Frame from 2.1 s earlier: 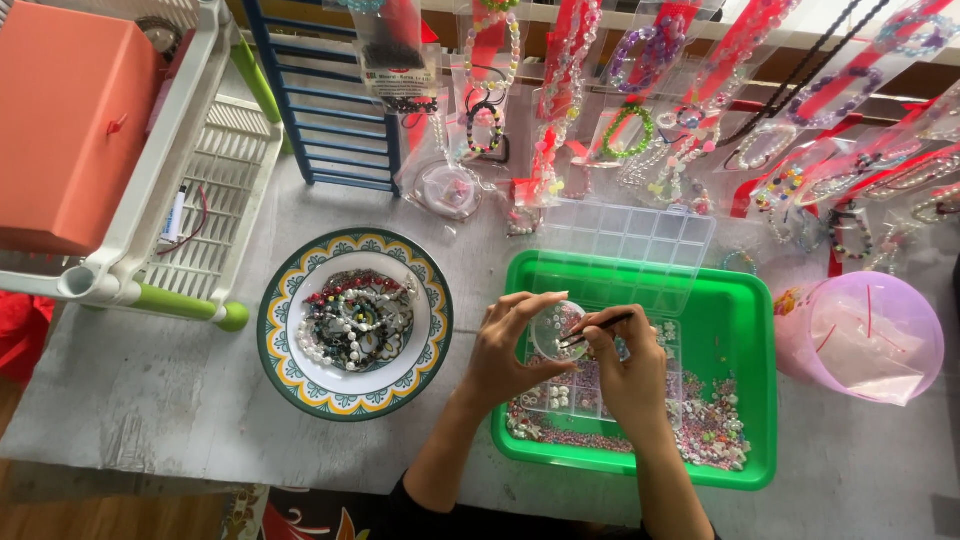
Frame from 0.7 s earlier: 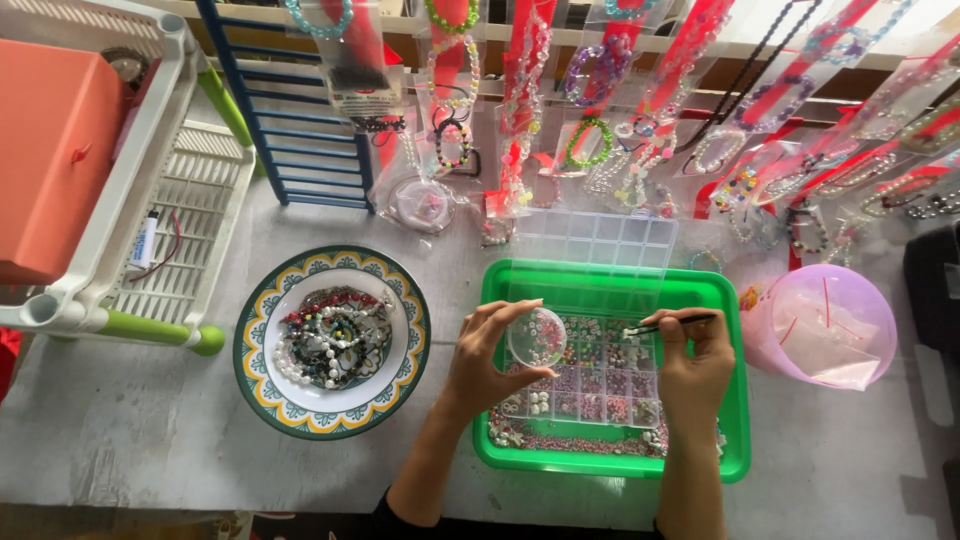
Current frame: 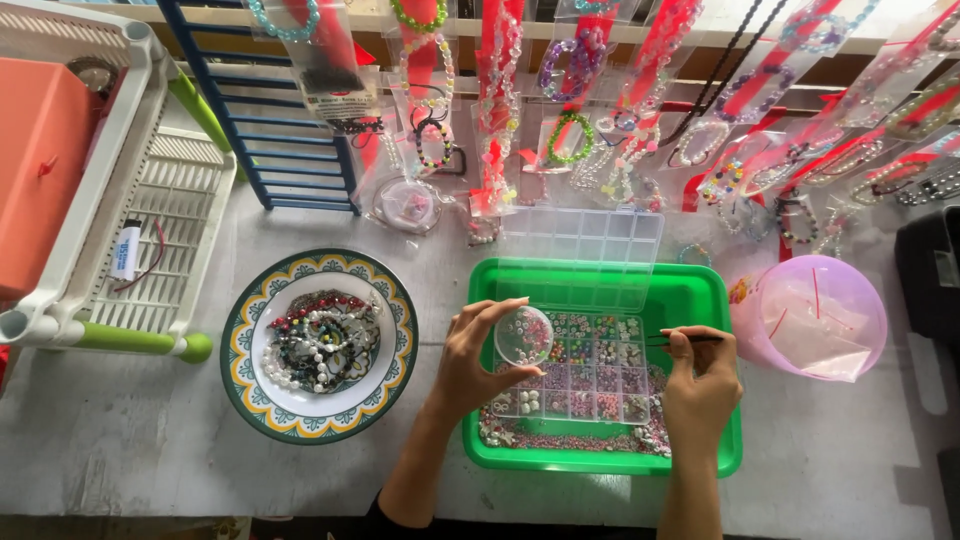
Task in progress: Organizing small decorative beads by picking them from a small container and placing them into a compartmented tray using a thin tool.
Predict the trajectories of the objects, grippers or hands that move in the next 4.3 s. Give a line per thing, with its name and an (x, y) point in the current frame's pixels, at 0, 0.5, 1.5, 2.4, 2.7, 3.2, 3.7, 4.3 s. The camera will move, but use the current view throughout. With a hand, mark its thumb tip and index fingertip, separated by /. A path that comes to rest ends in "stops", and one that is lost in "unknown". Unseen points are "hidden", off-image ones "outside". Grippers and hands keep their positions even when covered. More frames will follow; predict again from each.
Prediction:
thin black tweezers: (682, 339) (558, 350) (554, 340) (587, 313) (557, 336) (543, 329) (592, 304) (543, 333)
right hand: (679, 332)/(683, 336) (550, 355)/(560, 350) (552, 345)/(561, 339) (572, 312)/(584, 313) (546, 336)/(556, 335) (528, 337)/(538, 331) (577, 300)/(586, 306) (522, 332)/(533, 331)

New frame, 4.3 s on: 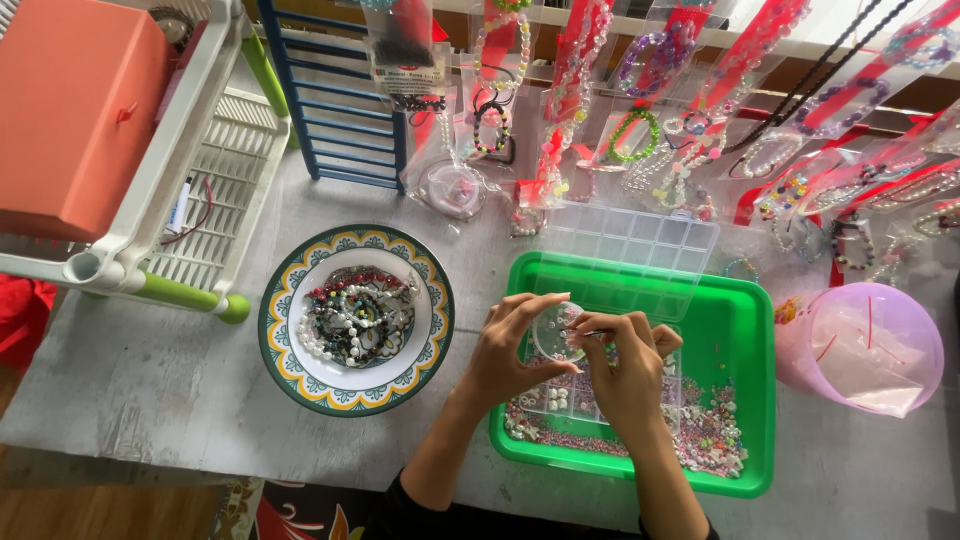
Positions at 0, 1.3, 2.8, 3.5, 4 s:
small round clear bead container: (559, 332) (553, 321) (537, 307) stops
thin black tweezers: (591, 333) (621, 312) (591, 305) (584, 309) (621, 303)
left hand: (578, 369)/(563, 296) (574, 357)/(548, 285) (562, 338)/(526, 275) stops
right hand: (568, 330)/(580, 330) (605, 305)/(617, 313) (577, 299)/(590, 306) (565, 305)/(579, 306) (610, 300)/(617, 301)

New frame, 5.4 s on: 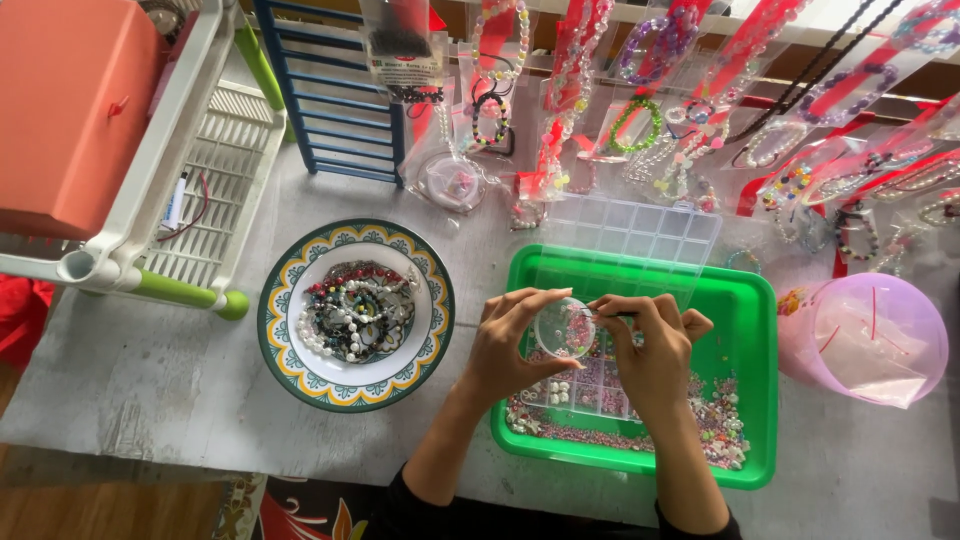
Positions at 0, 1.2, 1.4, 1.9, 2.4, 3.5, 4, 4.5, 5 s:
small round clear bead container: (566, 328) (542, 306) (545, 311) (549, 314) (550, 315) (548, 313) (551, 315) (552, 315) (546, 309)
left hand: (580, 367)/(563, 292) (569, 342)/(529, 275) (571, 346)/(535, 278) (571, 349)/(539, 281) (574, 354)/(543, 282) (572, 350)/(539, 280) (573, 351)/(542, 282) (573, 351)/(543, 282) (572, 345)/(537, 276)
right hand: (590, 310)/(601, 312) (577, 310)/(595, 312) (574, 304)/(594, 305) (610, 296)/(616, 303) (599, 302)/(607, 308) (607, 303)/(623, 308) (594, 301)/(611, 310) (585, 301)/(594, 304) (601, 292)/(613, 297)

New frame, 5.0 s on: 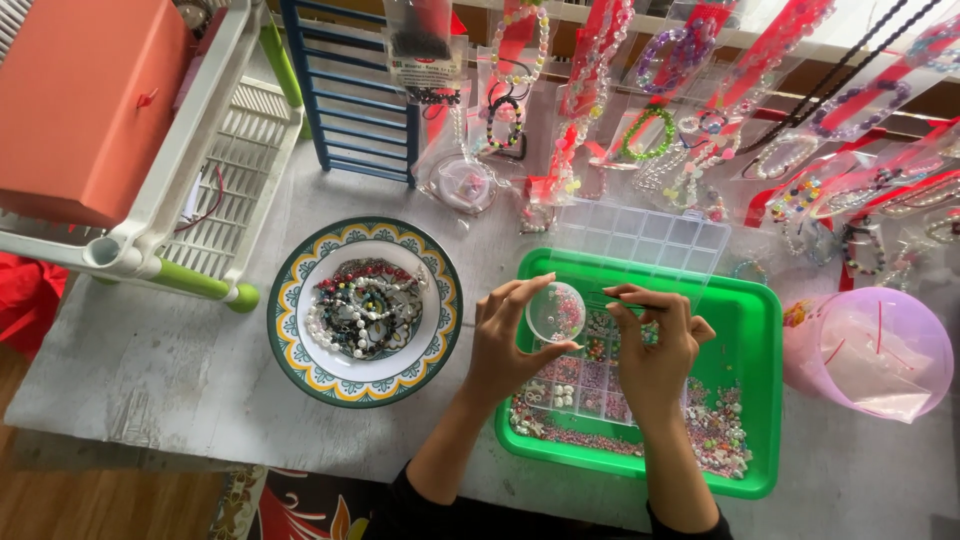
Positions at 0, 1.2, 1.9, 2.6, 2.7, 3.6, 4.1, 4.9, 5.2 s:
small round clear bead container: (555, 312) (562, 319) (565, 321) (566, 325) (568, 326) (570, 331) (571, 331) (572, 338) (573, 339)
thin black tweezers: (630, 305) (655, 327) (680, 329) (599, 335) (609, 340) (611, 360) (599, 361) (631, 354) (675, 341)
left hand: (580, 348)/(547, 279) (581, 358)/(555, 287) (581, 359)/(557, 293) (583, 363)/(563, 294) (582, 362)/(561, 295) (586, 370)/(569, 300) (584, 366)/(571, 300) (587, 379)/(573, 301) (587, 380)/(573, 303)
right hand: (611, 297)/(623, 302) (632, 316)/(646, 323) (674, 325)/(680, 331) (588, 330)/(588, 333) (609, 333)/(609, 339) (601, 353)/(608, 355) (587, 355)/(587, 356) (632, 346)/(643, 355) (664, 329)/(674, 341)

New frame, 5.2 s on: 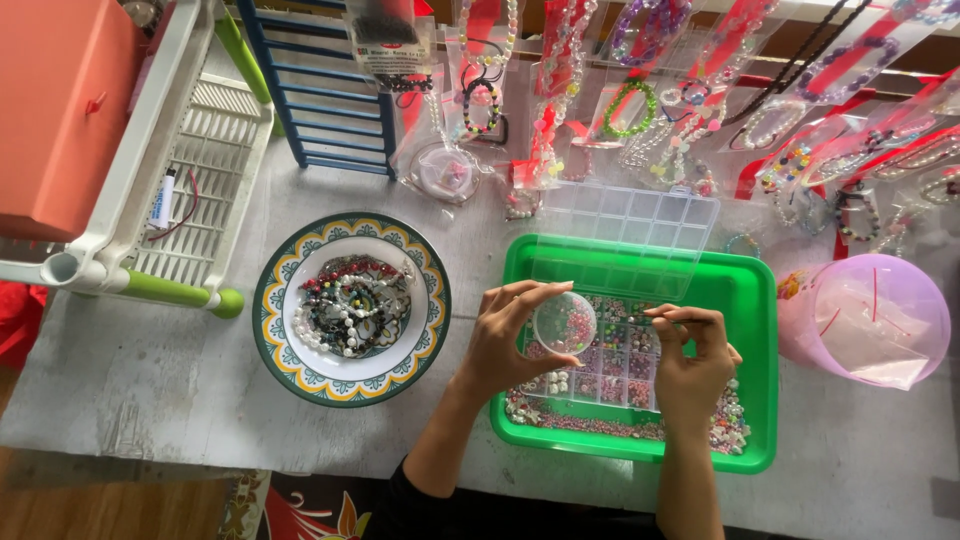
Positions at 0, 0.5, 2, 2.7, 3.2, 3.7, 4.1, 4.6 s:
thin black tweezers: (669, 320) (598, 345) (603, 341) (658, 330) (671, 324) (617, 327) (598, 345) (595, 344)
right hand: (657, 309)/(668, 320) (586, 342)/(586, 341) (585, 340)/(592, 339) (657, 332)/(658, 330) (656, 324)/(666, 324) (603, 326)/(608, 322) (601, 336)/(594, 340) (594, 335)/(590, 339)

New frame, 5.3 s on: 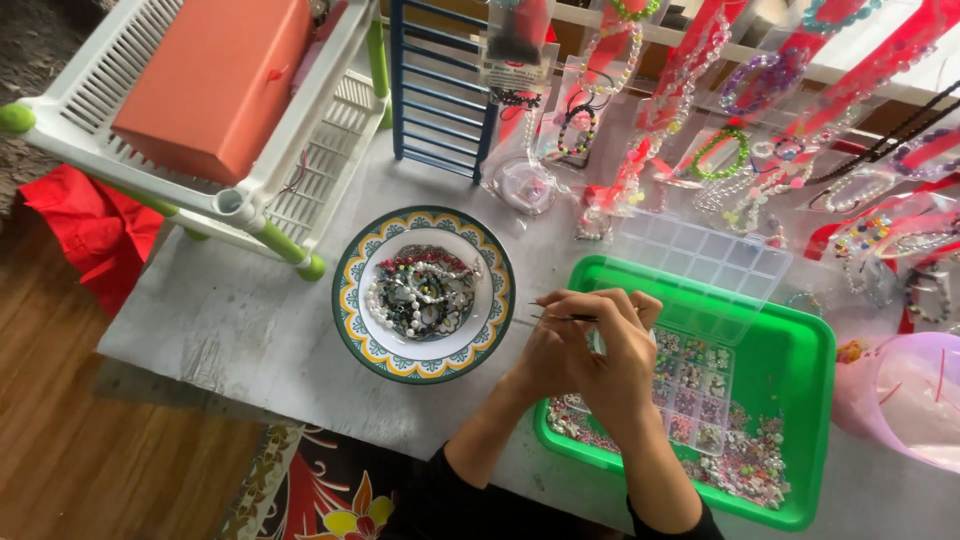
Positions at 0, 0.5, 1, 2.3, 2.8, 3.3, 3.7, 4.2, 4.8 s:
small round clear bead container: (658, 390) (689, 436) (701, 466) (682, 448) (637, 402) (649, 405) stops
thin black tweezers: (564, 316) (758, 478) (799, 523) (718, 454) (753, 425) (678, 421) (665, 412) (719, 402) (689, 414)
left hand: (619, 342)/(602, 303) (698, 495)/(698, 392) (722, 527)/(696, 422) (700, 499)/(679, 413) (660, 447)/(631, 367) (671, 447)/(643, 371) stops
right hand: (550, 304)/(547, 305) (771, 483)/(777, 484) (796, 520)/(822, 527) (716, 451)/(715, 454) (733, 414)/(742, 421) (686, 421)/(692, 427) (668, 412)/(670, 412) (703, 400)/(710, 401) (693, 413)/(697, 418)

